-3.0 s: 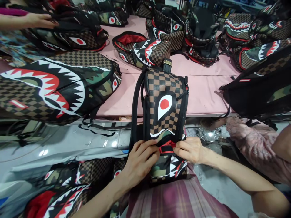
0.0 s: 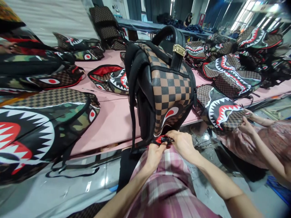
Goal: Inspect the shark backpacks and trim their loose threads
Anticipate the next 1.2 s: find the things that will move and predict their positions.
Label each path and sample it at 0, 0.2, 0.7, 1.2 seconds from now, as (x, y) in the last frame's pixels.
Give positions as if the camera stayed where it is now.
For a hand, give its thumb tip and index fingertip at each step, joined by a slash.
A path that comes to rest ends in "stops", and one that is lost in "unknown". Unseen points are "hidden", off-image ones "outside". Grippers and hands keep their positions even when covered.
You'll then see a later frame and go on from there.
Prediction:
checkered camo shark backpack: (163, 91) (169, 92) (164, 94) (158, 91)
right hand: (171, 139)/(166, 136) (172, 139)/(169, 138) (172, 139)/(169, 137) (176, 136)/(176, 135)

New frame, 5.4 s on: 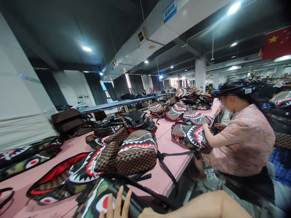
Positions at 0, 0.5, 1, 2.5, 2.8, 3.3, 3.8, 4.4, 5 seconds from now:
checkered camo shark backpack: hidden (125, 201) outside outside outside outside outside stops

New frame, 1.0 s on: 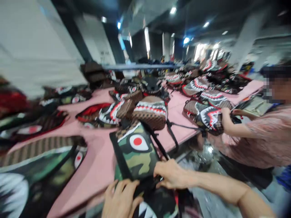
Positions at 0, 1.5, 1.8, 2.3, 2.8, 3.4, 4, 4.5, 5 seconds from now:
checkered camo shark backpack: (143, 173) (145, 166) stops
left hand: (140, 194)/(142, 188) (159, 199)/(153, 208) (163, 194)/(168, 198) (163, 197)/(164, 211) (160, 200)/(155, 216) (161, 197)/(163, 210) (161, 201)/(161, 215) (160, 198)/(160, 215) (160, 201)/(156, 217)
right hand: (156, 185)/(154, 177) (165, 195)/(162, 198) (171, 185)/(167, 175) (165, 190)/(164, 183) (160, 191)/(162, 184) (163, 191)/(165, 189) (161, 190)/(164, 191) (162, 188)/(163, 190) (158, 191)/(154, 190)

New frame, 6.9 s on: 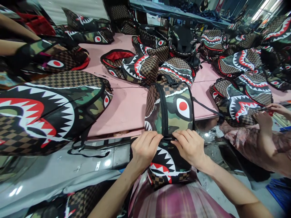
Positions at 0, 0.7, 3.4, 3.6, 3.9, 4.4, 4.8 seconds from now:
checkered camo shark backpack: (170, 132) (170, 132) hidden (89, 114) (109, 130) (135, 146) (133, 146)
thin clear pen: hidden hidden (103, 72) (117, 70) (155, 96) (177, 132) (174, 135)
right hand: (173, 140)/(173, 136) (172, 139)/(171, 136) (106, 75)/(106, 75) (118, 74)/(120, 76) (145, 96)/(147, 98) (160, 131)/(160, 132) (159, 131)/(160, 133)

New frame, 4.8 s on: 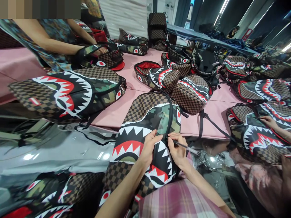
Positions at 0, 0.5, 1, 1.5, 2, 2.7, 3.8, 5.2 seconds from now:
checkered camo shark backpack: (145, 145) (145, 144) (146, 144) (146, 144) (147, 143) (151, 144) stops
thin clear pen: (183, 146) (184, 145) (184, 147) (184, 147) (186, 141) (187, 144) (187, 137) (185, 136)
right hand: (170, 138)/(170, 140) (171, 138)/(170, 141) (170, 139)/(170, 142) (171, 139)/(171, 143) (173, 137)/(172, 142) (173, 138)/(172, 141) (174, 135)/(173, 139) (173, 133)/(173, 137)

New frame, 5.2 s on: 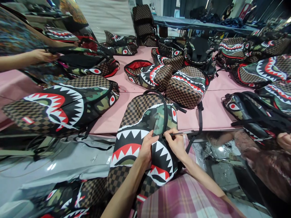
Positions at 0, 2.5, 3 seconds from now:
checkered camo shark backpack: (144, 147) hidden (154, 138)
thin clear pen: (179, 134) (177, 105) hidden
right hand: (166, 133)/(167, 137) (176, 103)/(176, 108) (178, 83)/(177, 91)

